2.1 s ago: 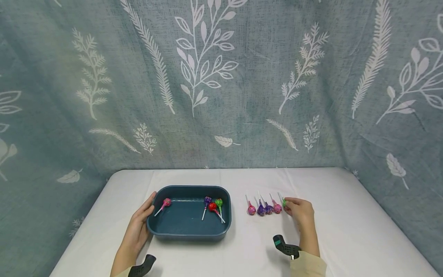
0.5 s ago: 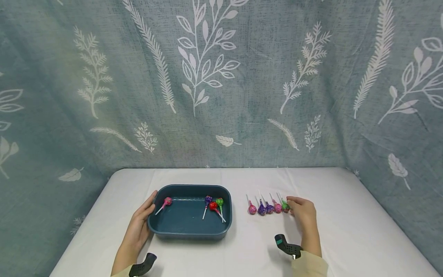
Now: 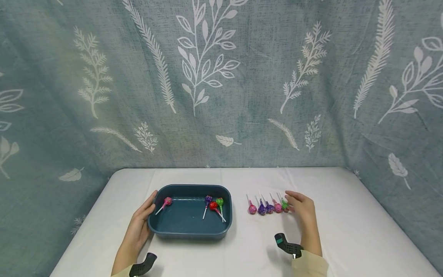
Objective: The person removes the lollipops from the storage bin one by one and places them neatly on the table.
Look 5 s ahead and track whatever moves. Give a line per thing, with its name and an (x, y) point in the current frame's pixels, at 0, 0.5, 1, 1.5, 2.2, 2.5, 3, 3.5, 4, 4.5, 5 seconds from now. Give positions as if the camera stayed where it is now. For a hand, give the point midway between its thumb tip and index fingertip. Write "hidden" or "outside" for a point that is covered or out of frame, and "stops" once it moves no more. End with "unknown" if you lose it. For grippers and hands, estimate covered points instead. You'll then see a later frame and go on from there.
pink lollipop: (166, 203) (166, 203) (166, 203) (166, 203) (166, 203) (166, 203) (166, 203) (164, 202) (164, 205) (163, 205) (160, 211)
right hand: (290, 191) (276, 187) (248, 183) (217, 182) (188, 183) (181, 192) (176, 195) (174, 197) (171, 197) (170, 197) (167, 203)

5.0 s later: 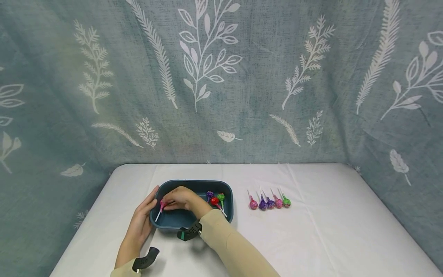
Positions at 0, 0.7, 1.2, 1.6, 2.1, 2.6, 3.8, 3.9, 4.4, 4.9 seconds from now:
pink lollipop: (162, 206) (167, 208) (176, 201) (184, 194) (203, 190) (224, 189) (255, 184) (260, 184) (284, 186) (295, 192)
right hand: (169, 198) (175, 198) (185, 193) (194, 188) (213, 184) (235, 184) (264, 183) (269, 182) (291, 185) (301, 190)

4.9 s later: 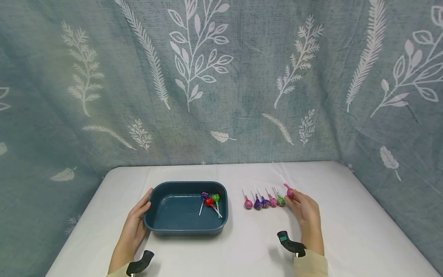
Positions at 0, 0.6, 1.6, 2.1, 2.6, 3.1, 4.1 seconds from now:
pink lollipop: (289, 190) (288, 196) stops
purple lollipop: (204, 198) (204, 198) (204, 198) (204, 198) (204, 198) (204, 198) (195, 207)
right hand: (295, 188) (298, 195) (295, 196) (298, 193) (276, 185) (229, 180) (202, 194)

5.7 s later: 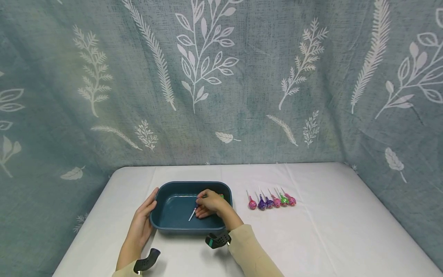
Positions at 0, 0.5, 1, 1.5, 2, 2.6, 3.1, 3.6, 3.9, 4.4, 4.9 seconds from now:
purple lollipop: (197, 205) (199, 203) (202, 197) (213, 198) (214, 195) (227, 186) (235, 182) (250, 183) (256, 182) (271, 181) (289, 187)
right hand: (203, 197) (206, 194) (211, 192) (216, 194) (221, 190) (235, 183) (242, 180) (256, 180) (262, 180) (277, 179) (296, 185)

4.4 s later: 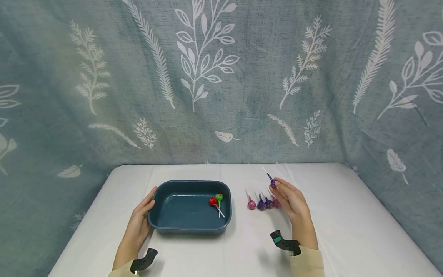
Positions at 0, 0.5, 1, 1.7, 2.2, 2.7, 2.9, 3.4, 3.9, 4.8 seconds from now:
purple lollipop: (271, 181) (289, 188) (296, 194) (297, 197) (295, 197) (296, 198) stops
right hand: (277, 179) (296, 185) (303, 192) (303, 194) (302, 194) (303, 195) (304, 194) (305, 189) (285, 183) (231, 178)

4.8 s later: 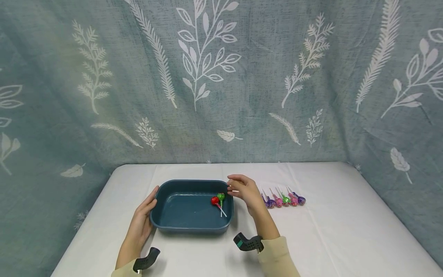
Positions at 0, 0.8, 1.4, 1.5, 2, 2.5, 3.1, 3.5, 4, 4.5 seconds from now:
red lollipop: (216, 202) (216, 202) (216, 202) (215, 202) (211, 207) (209, 204) (204, 204) (203, 204) (200, 204) (198, 204)
right hand: (233, 178) (215, 189) (217, 185) (218, 184) (215, 188) (216, 185) (214, 189) (213, 191) (210, 193) (208, 198)

